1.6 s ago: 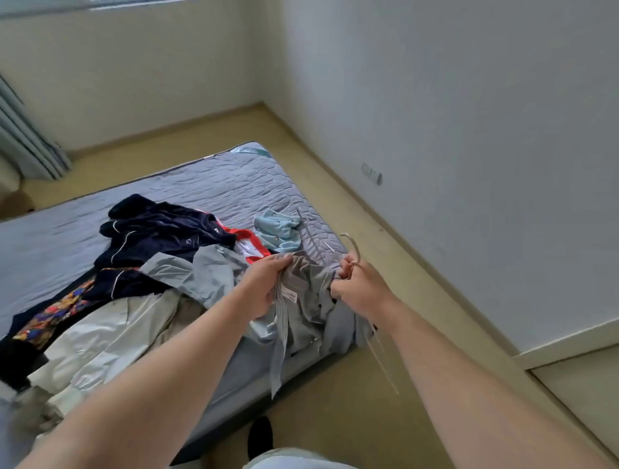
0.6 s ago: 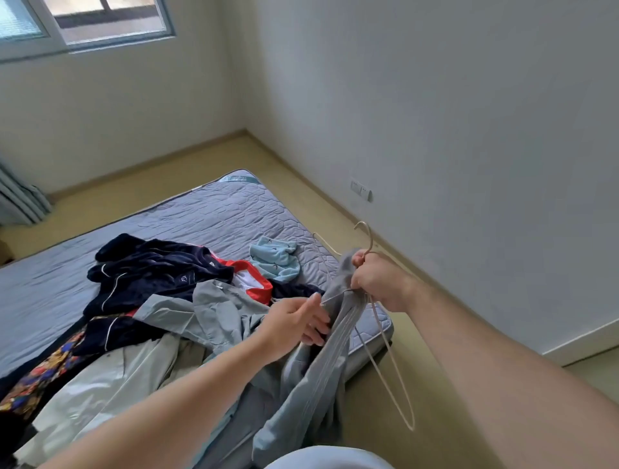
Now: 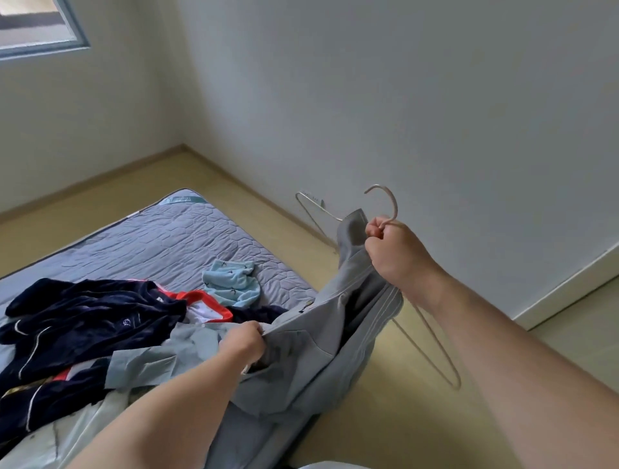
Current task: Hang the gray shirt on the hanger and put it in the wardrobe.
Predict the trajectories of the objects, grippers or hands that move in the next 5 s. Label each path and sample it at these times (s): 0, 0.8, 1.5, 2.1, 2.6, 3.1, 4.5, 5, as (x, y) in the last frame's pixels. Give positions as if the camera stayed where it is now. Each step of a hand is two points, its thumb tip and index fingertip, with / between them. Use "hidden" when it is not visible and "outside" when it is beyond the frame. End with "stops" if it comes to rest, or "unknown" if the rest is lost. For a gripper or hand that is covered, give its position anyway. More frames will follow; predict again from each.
gray button-up shirt: (314, 343) (322, 365) (341, 376) (367, 377) (379, 368) (383, 344) (327, 342) (357, 362)
rose-gold wire hanger: (382, 237) (375, 220) (396, 226) (467, 242) (532, 262) (524, 261) (416, 293) (431, 279)
left hand: (258, 341)/(265, 337) (295, 321)/(276, 305) (335, 317)/(348, 278) (347, 337)/(331, 325) (296, 282)/(300, 286) (298, 243)/(307, 259) (341, 229)/(348, 216) (390, 287)/(395, 293)
right hand: (376, 241)/(377, 241) (391, 251)/(382, 237) (387, 241)/(392, 236) (448, 257)/(467, 253) (516, 267)/(533, 269) (514, 266)/(526, 268) (418, 286)/(404, 297) (420, 283)/(408, 279)

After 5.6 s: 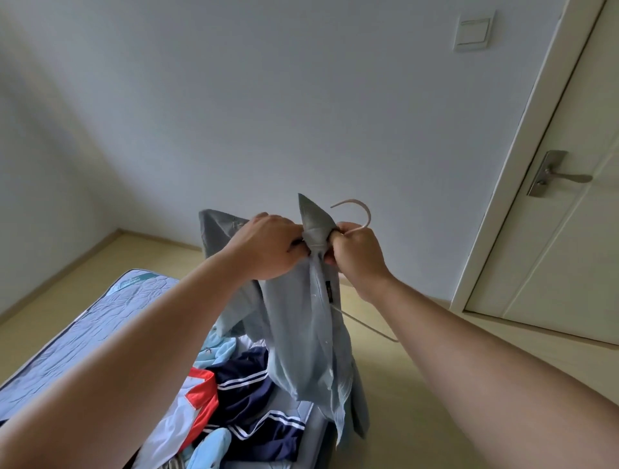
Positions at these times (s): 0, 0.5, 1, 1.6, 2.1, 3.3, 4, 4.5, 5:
gray button-up shirt: (300, 324) (266, 288) (219, 275) (202, 318) (226, 315) (278, 275) (309, 259) (336, 254) (362, 256)
rose-gold wire hanger: (346, 234) (319, 189) (262, 136) (164, 189) (174, 199) (238, 162) (294, 145) (327, 138) (383, 108)
left hand: (305, 244)/(293, 253) (295, 196)/(279, 193) (223, 137)/(208, 161) (127, 188)/(126, 213) (146, 216)/(142, 233) (207, 206)/(209, 191) (249, 212)/(248, 177) (290, 154)/(296, 154) (348, 122)/(342, 127)
right hand: (332, 239)/(321, 244) (336, 272)/(359, 253) (286, 309)/(298, 296) (292, 225)/(298, 230) (238, 194)/(254, 199) (265, 164)/(274, 180) (324, 142)/(325, 159) (356, 138)/(356, 154) (408, 124)/(413, 139)

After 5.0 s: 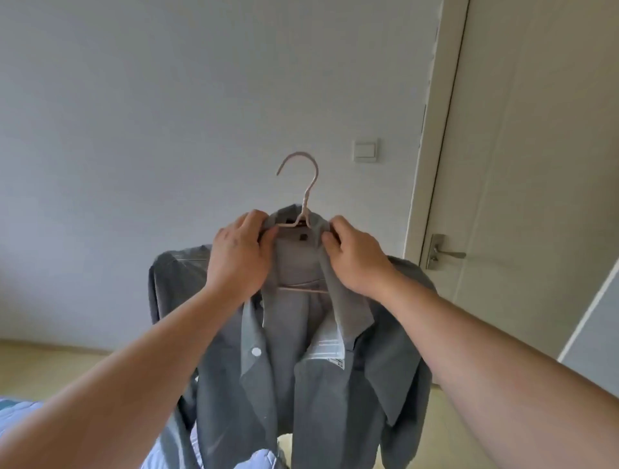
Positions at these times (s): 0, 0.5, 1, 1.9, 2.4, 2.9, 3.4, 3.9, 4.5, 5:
gray button-up shirt: (295, 363) (360, 387) (498, 386) outside outside outside outside outside outside outside
rose-gold wire hanger: (304, 217) (381, 253) (551, 270) outside outside outside outside outside hidden hidden
left hand: (272, 228)/(267, 232) (355, 258)/(344, 261) (527, 272)/(503, 274) outside outside outside outside outside outside outside
right hand: (326, 230)/(332, 243) (404, 265)/(409, 279) (583, 289)/(593, 306) outside outside outside outside outside outside outside

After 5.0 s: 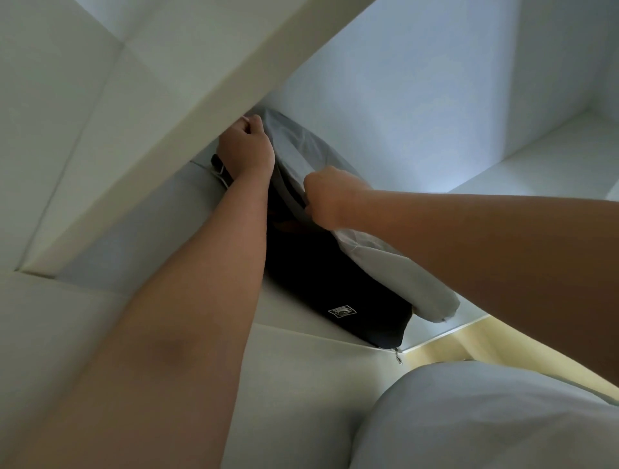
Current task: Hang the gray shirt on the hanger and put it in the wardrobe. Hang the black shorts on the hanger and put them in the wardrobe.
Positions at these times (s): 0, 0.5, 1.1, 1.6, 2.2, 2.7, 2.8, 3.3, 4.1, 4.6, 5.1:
gray button-up shirt: (358, 244) (349, 103) (349, 103) (349, 103) (349, 103) (349, 103) (349, 103) (349, 103) hidden hidden hidden
left hand: (248, 119)/(258, 141) (392, 106)/(380, 96) outside outside outside outside outside outside unknown
right hand: (314, 200)/(323, 206) (451, 93)/(451, 119) outside outside outside outside outside outside outside unknown

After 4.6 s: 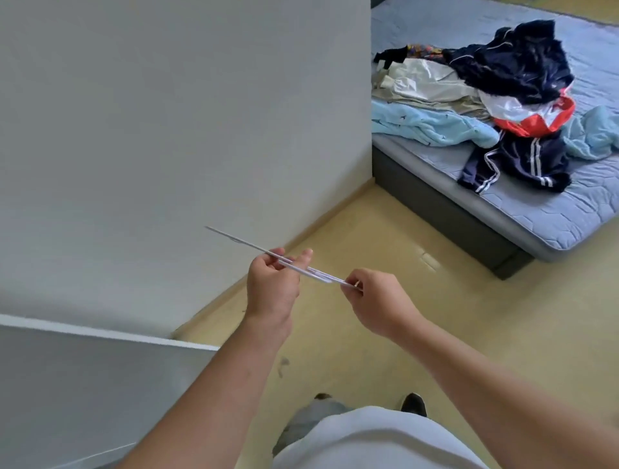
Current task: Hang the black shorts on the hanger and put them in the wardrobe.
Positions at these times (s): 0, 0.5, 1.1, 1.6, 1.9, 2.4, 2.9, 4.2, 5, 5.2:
white wire hanger: (314, 274) (389, 103) (475, 25) outside outside (517, 23) (516, 56) outside outside outside
dark navy velvet garment with white piping: (517, 63) (517, 63) (517, 63) (517, 63) (517, 63) (517, 63) (521, 66) (544, 48) (573, 71) (567, 75)
left hand: (306, 251)/(288, 253) (371, 116)/(371, 122) (456, 52)/(454, 57) (483, 10)/(484, 15) (475, 18)/(476, 21) (483, 65)/(484, 64) (490, 86)/(501, 77) (533, 48)/(521, 56) (598, 13)/(617, 11) (600, 2)/outside
right hand: (347, 284)/(348, 293) (386, 134)/(390, 144) (466, 63)/(458, 79) (497, 23)/(493, 35) (512, 10)/(505, 24) (516, 51)/(508, 56) (515, 78)/(507, 83) (584, 28)/(593, 15) outside outside

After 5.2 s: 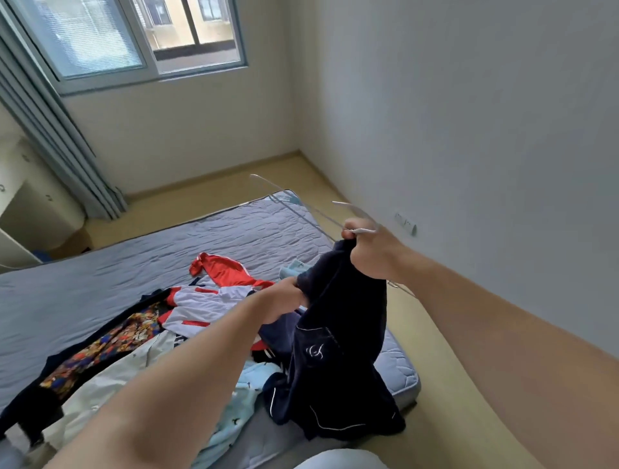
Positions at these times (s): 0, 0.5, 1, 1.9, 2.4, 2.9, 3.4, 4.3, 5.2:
white wire hanger: (340, 232) (345, 241) (338, 232) (384, 235) (373, 239) (345, 219) (323, 214) (285, 228) (271, 251)
dark navy velvet garment with white piping: (334, 348) (312, 341) (313, 329) (321, 313) (297, 297) (284, 338) (274, 350) (243, 307) (261, 305)
left hand: (309, 308)/(319, 298) (307, 260)/(309, 248) (294, 273)/(291, 270) (252, 272)/(262, 252) (275, 227)/(309, 208) (255, 251)/(282, 253) (234, 282)/(281, 269) (148, 227)/(188, 211) (200, 201)/(207, 183)
right hand: (365, 247)/(351, 243) (329, 280)/(341, 254) (342, 248)/(335, 241) (388, 249)/(384, 237) (372, 248)/(373, 242) (345, 197)/(354, 222) (327, 212)/(331, 215) (293, 223)/(301, 246) (251, 246)/(250, 262)

